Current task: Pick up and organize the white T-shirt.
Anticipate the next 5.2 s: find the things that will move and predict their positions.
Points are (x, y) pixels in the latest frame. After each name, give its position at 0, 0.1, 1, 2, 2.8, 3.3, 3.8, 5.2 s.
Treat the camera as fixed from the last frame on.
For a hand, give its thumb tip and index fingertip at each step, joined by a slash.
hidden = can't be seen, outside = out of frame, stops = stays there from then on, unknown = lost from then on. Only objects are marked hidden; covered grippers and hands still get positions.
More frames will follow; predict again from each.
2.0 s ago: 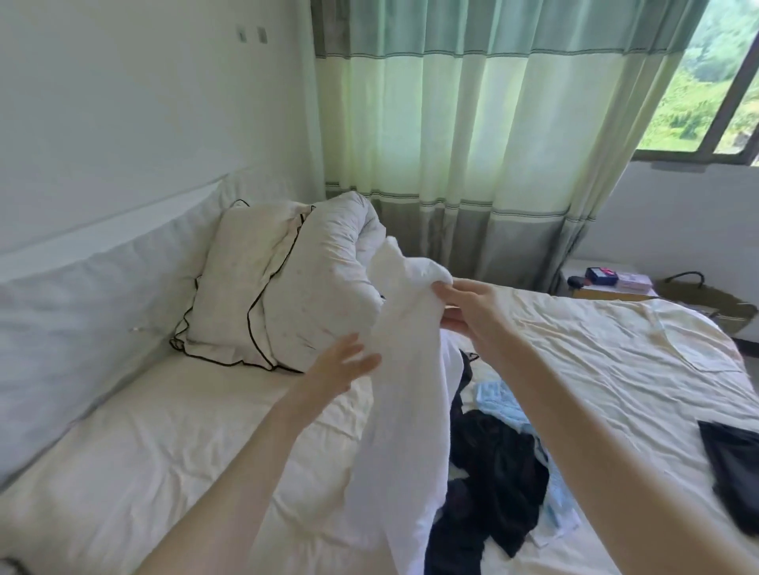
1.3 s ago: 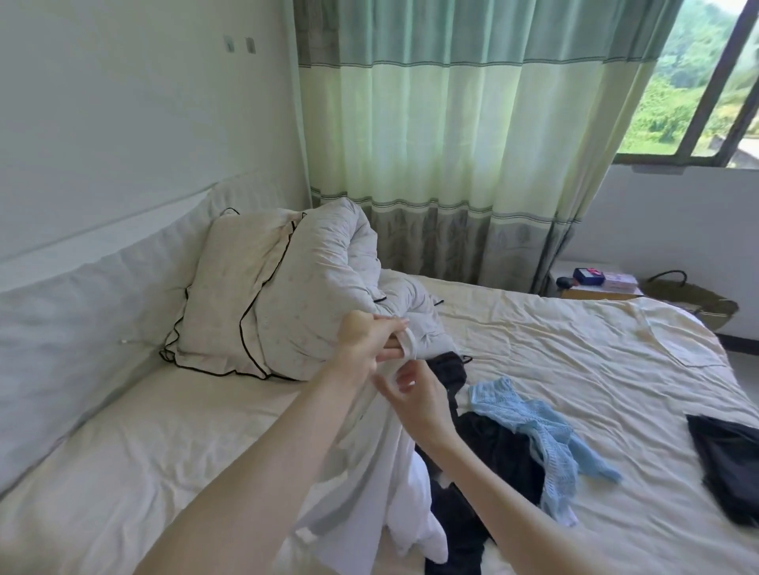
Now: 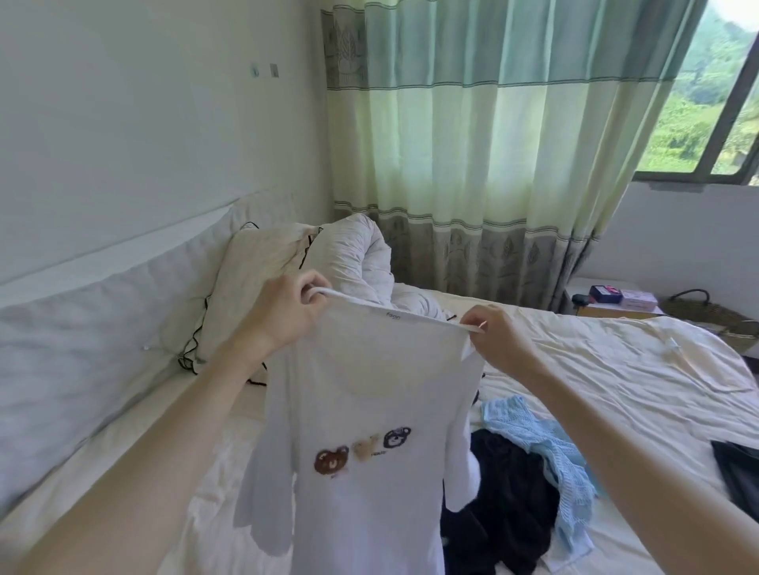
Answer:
white T-shirt with bear print: (370, 439) (360, 444) (316, 432) outside outside (284, 508) (298, 502) (318, 514)
left hand: (317, 295)/(329, 296) (292, 313)/(303, 312) (221, 290)/(230, 300) (70, 460)/(62, 461) (158, 481)/(140, 492) (221, 413)/(210, 417) (260, 422)/(250, 426) (325, 482)/(321, 466)
right hand: (474, 332)/(459, 333) (467, 326)/(458, 327) (417, 303)/(454, 306) (466, 411)/(527, 452) (429, 431)/(449, 438) (346, 397)/(360, 409) (353, 416)/(367, 426) (375, 433)/(388, 441)

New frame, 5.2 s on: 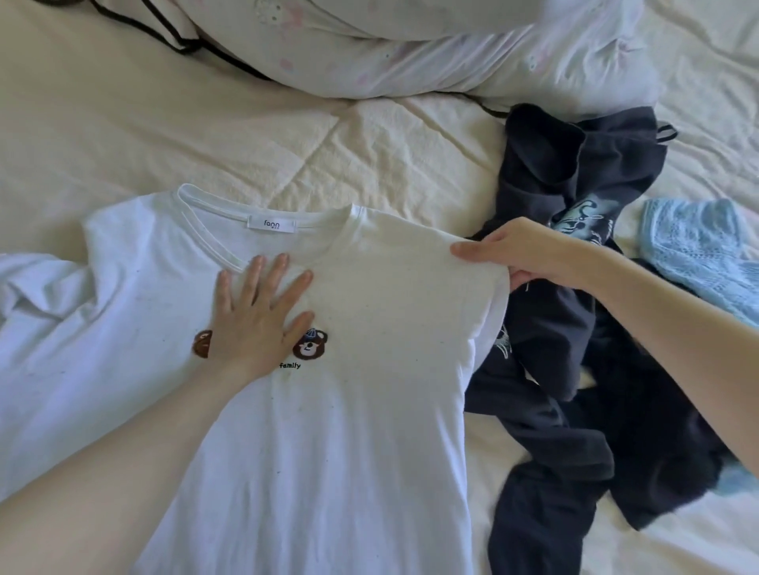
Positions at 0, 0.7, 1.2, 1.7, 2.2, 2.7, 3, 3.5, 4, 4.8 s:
white T-shirt with bear print: (291, 397) (288, 412) (286, 423) (295, 450) (292, 429) (312, 423) (313, 426) (290, 425) (283, 414) (255, 459)
left hand: (308, 314)/(301, 272) (306, 307)/(305, 264) (399, 383)/(419, 343) (383, 219)/(409, 260) (436, 280)/(418, 282) (446, 260)/(443, 265) (451, 263)/(432, 263) (379, 304)/(361, 303) (447, 366)/(459, 324) (332, 329)/(332, 299)
right hand: (447, 252)/(473, 277) (585, 262)/(584, 267) (575, 359)/(603, 384) (476, 428)/(446, 386) (484, 410)/(469, 451) (467, 419)/(458, 426) (487, 413)/(463, 411) (433, 451)/(415, 441) (477, 428)/(468, 422) (367, 495)/(382, 439)

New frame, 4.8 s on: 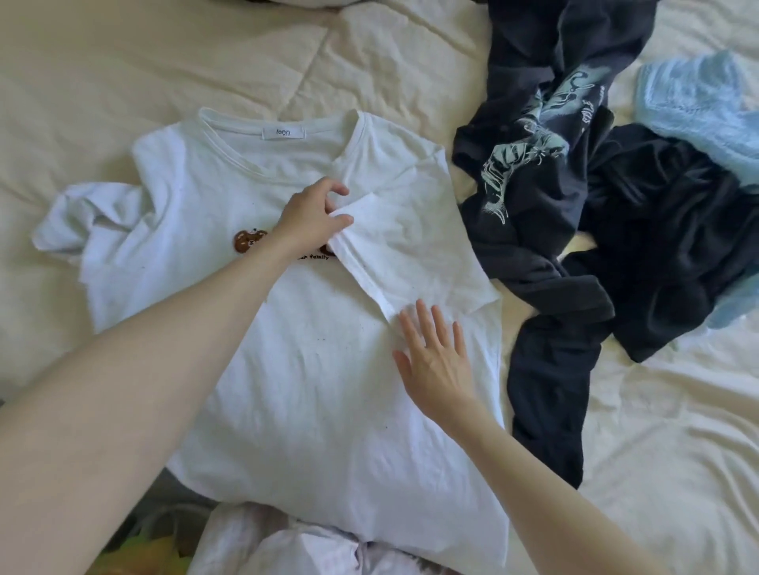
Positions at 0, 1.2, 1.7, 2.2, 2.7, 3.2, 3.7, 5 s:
white T-shirt with bear print: (302, 326) (271, 349) (244, 298) (211, 296) (214, 297) (220, 295) (218, 299) (236, 305)
left hand: (350, 215)/(345, 191) (42, 318)/(46, 280) (99, 219)/(95, 197) outside outside outside (119, 252)/(132, 198) (120, 304)/(113, 296)
right hand: (398, 346)/(405, 305) (182, 291)/(187, 236) (122, 284)/(134, 230) (100, 309)/(104, 260) (41, 326)/(18, 270) outside (251, 257)/(251, 267) (158, 169)/(179, 180)

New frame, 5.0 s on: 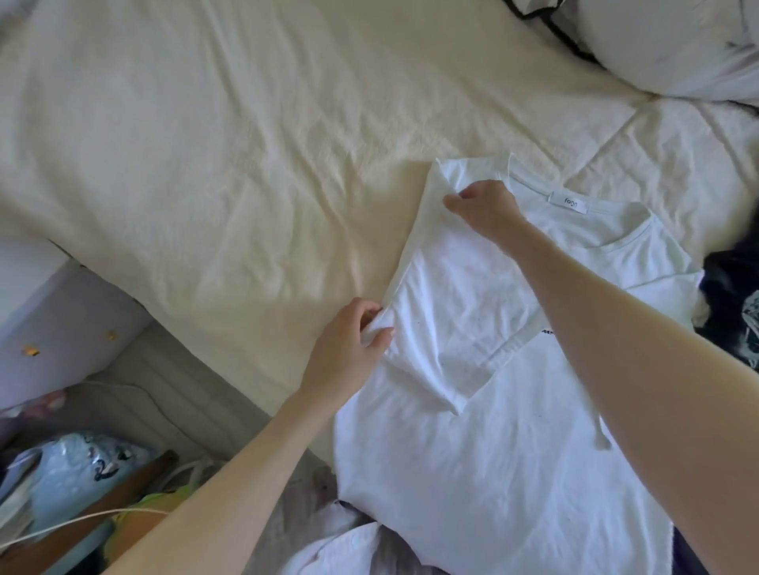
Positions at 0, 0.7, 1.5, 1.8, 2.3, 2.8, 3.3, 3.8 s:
white T-shirt with bear print: (510, 373) (497, 365) (508, 397) (515, 416) (505, 424) (510, 451) (508, 466) (512, 478)
left hand: (390, 326)/(383, 314) (355, 328)/(338, 340) (350, 481)/(342, 467) (343, 506)/(331, 493) (305, 562)/(303, 552) (286, 570)/(275, 568) outside outside
right hand: (447, 197)/(452, 211) (415, 225)/(426, 199) (552, 495)/(563, 459) outside/(654, 571) outside outside outside outside

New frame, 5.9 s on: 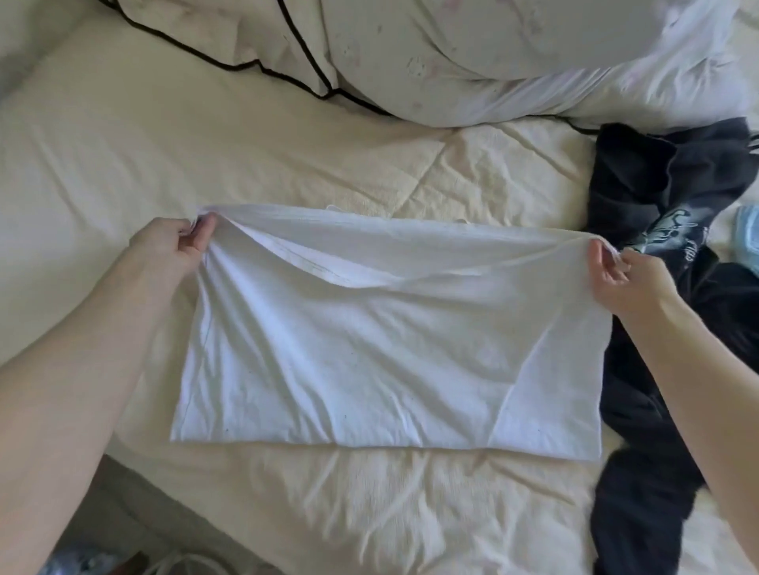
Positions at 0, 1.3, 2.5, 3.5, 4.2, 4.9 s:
white T-shirt with bear print: (397, 338) (397, 337) (385, 351) (472, 395) (508, 360) (504, 364)
left hand: (191, 226)/(199, 218) (216, 217)/(210, 217) (152, 419)/(156, 409) (407, 346)/(395, 363) (400, 457)/(424, 423) (387, 458)/(415, 421)
right hand: (619, 252)/(610, 248) (601, 257)/(615, 262) (596, 450)/(602, 446) (498, 430)/(469, 417) (593, 448)/(598, 454) (580, 461)/(580, 459)

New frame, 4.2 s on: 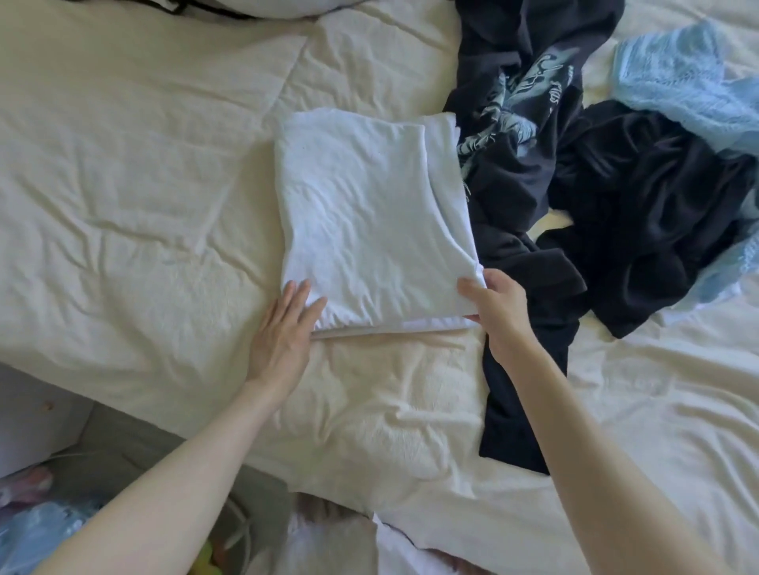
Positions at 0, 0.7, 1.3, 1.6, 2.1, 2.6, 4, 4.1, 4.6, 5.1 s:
white T-shirt with bear print: (374, 223) (376, 231) (385, 367) (378, 332) (377, 316) (370, 321) (439, 459) (511, 560) outside hidden
left hand: (296, 331)/(315, 300) (283, 334)/(307, 300) (293, 436)/(314, 428) (273, 318)/(271, 316) (286, 327)/(296, 340) (278, 333)/(280, 354) (249, 380)/(254, 370) (305, 428)/(313, 417) outside unknown
right hand: (461, 286)/(465, 291) (462, 307)/(463, 306) (499, 437)/(511, 442) (501, 316)/(500, 317) (468, 283)/(466, 287) (447, 282)/(465, 254) (652, 520)/(626, 473) outside unknown

